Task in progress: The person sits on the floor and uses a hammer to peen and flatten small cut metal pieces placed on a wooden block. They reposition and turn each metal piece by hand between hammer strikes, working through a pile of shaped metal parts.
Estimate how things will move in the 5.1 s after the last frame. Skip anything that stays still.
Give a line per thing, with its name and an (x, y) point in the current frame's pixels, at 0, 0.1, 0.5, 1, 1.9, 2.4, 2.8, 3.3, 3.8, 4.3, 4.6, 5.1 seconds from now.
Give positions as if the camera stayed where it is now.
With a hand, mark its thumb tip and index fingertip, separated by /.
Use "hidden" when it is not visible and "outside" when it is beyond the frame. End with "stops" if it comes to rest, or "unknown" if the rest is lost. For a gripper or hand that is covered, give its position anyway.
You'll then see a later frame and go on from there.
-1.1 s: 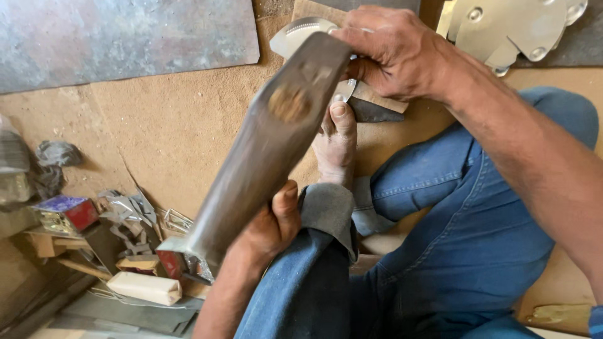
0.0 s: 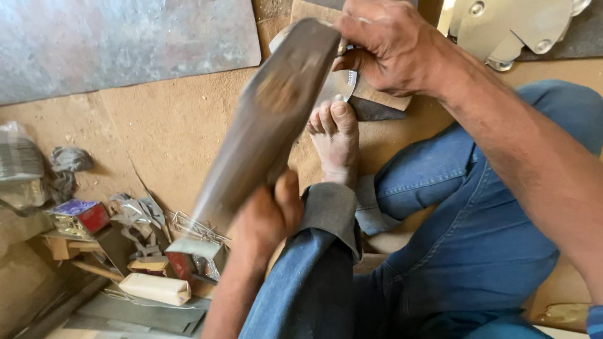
hammer with wooden handle: (267, 130) (295, 79) (260, 134) (268, 108) (279, 159) (279, 159) (279, 159) (279, 159) (279, 159) (279, 159) (279, 159) (277, 147)
round notched metal plate: (334, 80) (334, 80) (334, 80) (334, 80) (334, 80) (289, 71) (294, 68) (296, 43) (315, 60) (299, 65) (299, 62) (291, 63)
dark steel punch: hidden hidden (342, 42) (340, 40) outside outside outside (402, 38) (377, 64) (445, 10) (358, 55) (348, 71)
left hand: (290, 161)/(277, 144) (292, 159)/(277, 141) (287, 155)/(273, 135) (286, 153)/(271, 133) (276, 67)/(256, 38) (278, 96)/(274, 86) (265, 77)/(275, 85) (276, 86)/(277, 80) (304, 78)/(295, 66) (298, 85)/(295, 80) (298, 83)/(293, 88) (288, 131)/(261, 119)
right hand: (334, 60)/(337, 48) (333, 56)/(335, 45) (333, 56)/(327, 38) (337, 50)/(327, 35) (335, 5)/(345, 6) outside outside/(405, 5) (364, 60)/(378, 30) (389, 65)/(375, 48) (422, 1)/(419, 10) (346, 70)/(340, 56) (347, 74)/(341, 60)

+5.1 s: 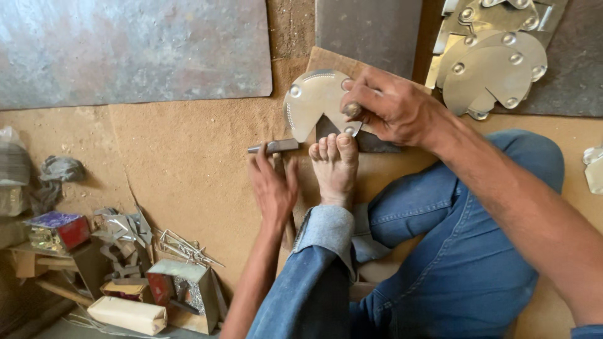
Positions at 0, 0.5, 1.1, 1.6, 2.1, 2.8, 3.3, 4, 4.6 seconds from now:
hammer with wooden handle: (280, 171) (266, 192) (317, 179) (317, 147) (310, 159) (313, 145) (315, 138) (308, 158) (318, 135)
left hand: (291, 158)/(267, 145) (275, 223)/(270, 208) (306, 209)/(294, 182) (307, 202)/(293, 184) (306, 198)/(300, 189) (310, 191)/(296, 174) (305, 186)/(290, 173) (313, 188)/(301, 171) (307, 183)/(297, 170)
right hand: (351, 113)/(347, 101) (359, 120)/(353, 118) (361, 125)/(342, 108) (362, 125)/(341, 103) (356, 124)/(336, 93) (360, 114)/(337, 102) (360, 111)/(337, 97) (363, 103)/(338, 95) (353, 102)/(342, 97)

